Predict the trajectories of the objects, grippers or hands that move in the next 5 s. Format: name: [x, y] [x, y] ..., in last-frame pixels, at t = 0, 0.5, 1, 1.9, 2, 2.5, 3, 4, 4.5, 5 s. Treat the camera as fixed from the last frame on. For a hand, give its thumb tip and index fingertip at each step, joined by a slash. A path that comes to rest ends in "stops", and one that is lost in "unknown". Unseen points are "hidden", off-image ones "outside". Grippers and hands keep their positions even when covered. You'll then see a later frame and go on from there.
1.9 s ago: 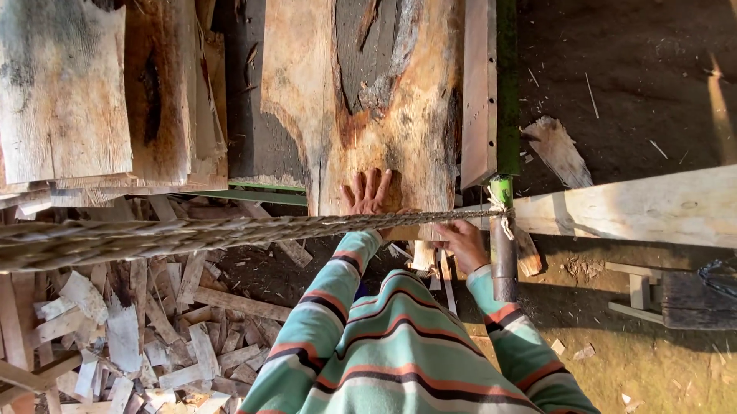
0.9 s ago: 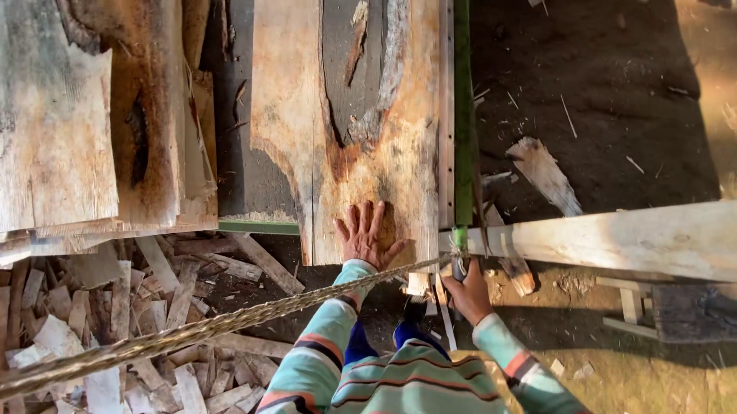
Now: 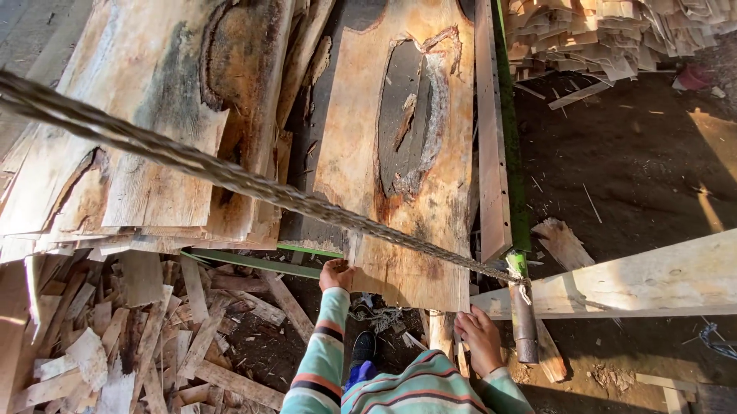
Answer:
wide veneer sheet with oval hole: [403, 155] [392, 184] [387, 162] [367, 175] [367, 172] [368, 176] [394, 166] [417, 184] [409, 192] [406, 195]
grey-white bark strip: [435, 127] hidden hidden hidden hidden hidden hidden hidden [361, 168] [356, 171]
left hand: [356, 267]/[340, 261] [334, 316]/[323, 299] [374, 308]/[380, 298] [261, 327]/[296, 318] [257, 318]/[292, 308] [312, 306]/[314, 292] [372, 253]/[372, 240] [365, 199]/[368, 193] [390, 188]/[387, 193] [384, 192]/[371, 196]
right hand: [463, 314]/[469, 305] [438, 332]/[442, 327] [401, 301]/[401, 284] [392, 316]/[404, 319] [410, 319]/[418, 323] [382, 298]/[396, 279] [403, 242]/[411, 241] [471, 269]/[465, 255] [465, 298]/[458, 285] [464, 301]/[460, 285]

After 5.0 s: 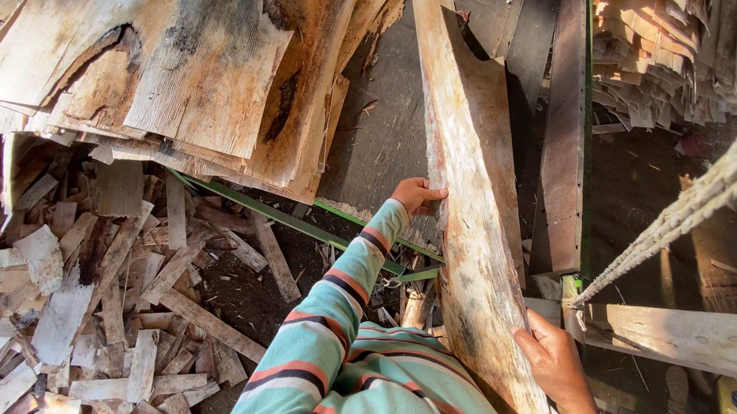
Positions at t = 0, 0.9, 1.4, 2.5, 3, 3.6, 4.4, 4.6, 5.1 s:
wide veneer sheet with oval hole: [474, 201] [469, 201] [472, 194] [493, 169] [476, 206] [493, 171] [416, 172] [411, 176] [441, 184]
grey-white bark strip: [434, 161] [426, 164] [414, 164] [364, 179] stops
left hand: [445, 190]/[427, 188] [434, 182]/[426, 189] [402, 159]/[398, 170] [416, 160]/[412, 157] [424, 121]/[430, 129] [449, 190]/[444, 192] [339, 159]/[338, 155] [332, 198]/[324, 182] [363, 210]/[360, 183]
right hand: [514, 328]/[507, 309] [508, 343]/[508, 327] [520, 350]/[517, 330] [545, 355]/[542, 331] unknown

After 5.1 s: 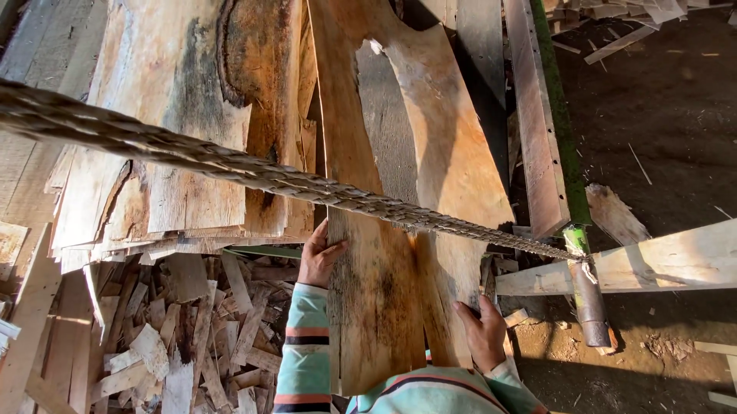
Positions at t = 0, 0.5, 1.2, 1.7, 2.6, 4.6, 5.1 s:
wide veneer sheet with oval hole: [409, 190] [421, 180] [419, 181] [415, 177] [322, 182] hidden hidden
reddish-brown bark strip: hidden hidden hidden hidden [369, 87] [350, 98] [385, 116]
left hand: [344, 242]/[336, 217] [352, 272]/[348, 260] [351, 264]/[348, 248] [350, 265]/[345, 259] [418, 332]/[411, 315] unknown
right hand: [455, 303]/[463, 304] [458, 299]/[466, 288] [454, 300]/[480, 282] [451, 284]/[459, 264] [261, 322]/[275, 265] [351, 117]/[358, 104] [383, 114]/[386, 109]

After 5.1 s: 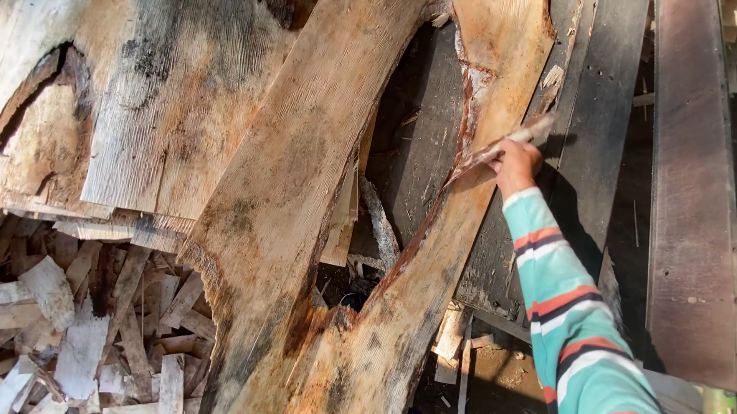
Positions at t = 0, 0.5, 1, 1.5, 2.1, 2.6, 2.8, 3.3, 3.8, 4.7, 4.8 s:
wide veneer sheet with oval hole: hidden [382, 224] [417, 240] [430, 291] [466, 291] [465, 287] [464, 304] [462, 295] [449, 298] outside outside
reddish-brown bark strip: [502, 145] [585, 296] outside hidden hidden hidden hidden hidden hidden hidden hidden
right hand: [501, 143]/[506, 135] [555, 293]/[567, 286] outside outside outside outside outside outside outside outside outside

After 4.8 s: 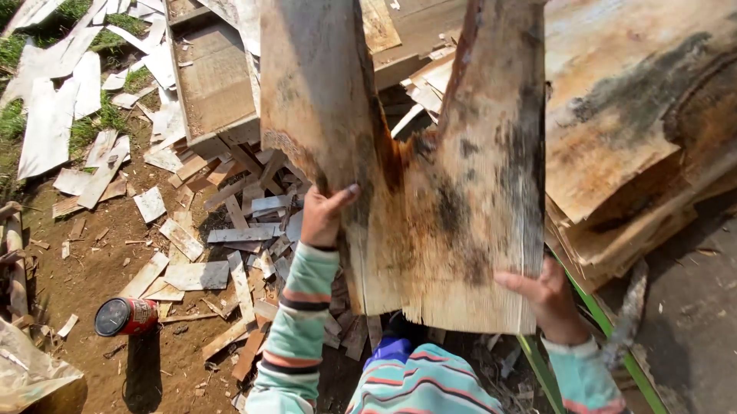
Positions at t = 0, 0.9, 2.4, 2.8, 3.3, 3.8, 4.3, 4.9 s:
wide veneer sheet with oval hole: [409, 115] [281, 12] hidden hidden hidden hidden hidden hidden
left hand: [348, 192]/[347, 176] [392, 328]/[390, 322] outside unknown

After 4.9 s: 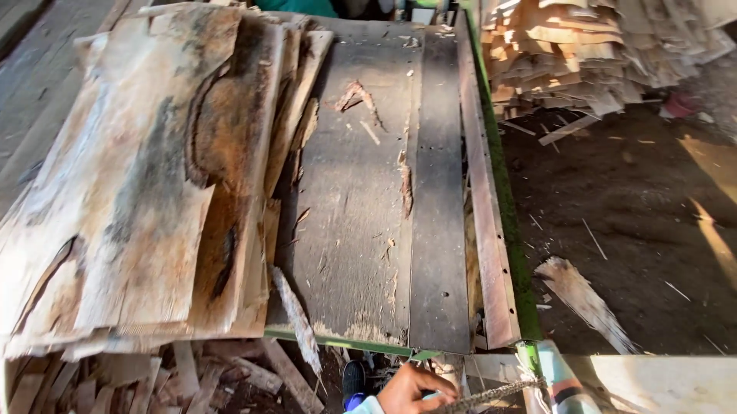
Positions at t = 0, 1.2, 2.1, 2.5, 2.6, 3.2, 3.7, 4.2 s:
green cutter lever with blade and pipe handle: [493, 195] [493, 195] [514, 213] [525, 227] [525, 229] [514, 233] [518, 239] [522, 243]
narrow veneer strip with notched ends: [472, 259] [336, 167] [293, 195] [314, 238] [316, 237] [322, 241] [319, 244] [317, 235]
braided rope: [484, 397] [519, 393] stops
left hand: [448, 402]/[454, 394] [277, 179]/[297, 171] [315, 218]/[315, 218] [369, 260]/[367, 268] [373, 259]/[371, 268] [379, 265]/[377, 271] [339, 261]/[345, 259] [329, 249]/[333, 253]
right hand: [528, 301]/[528, 302] [452, 276]/[441, 242] [565, 412]/[573, 386] outside/[555, 411] outside/[556, 406] [534, 410]/[548, 397] outside outside

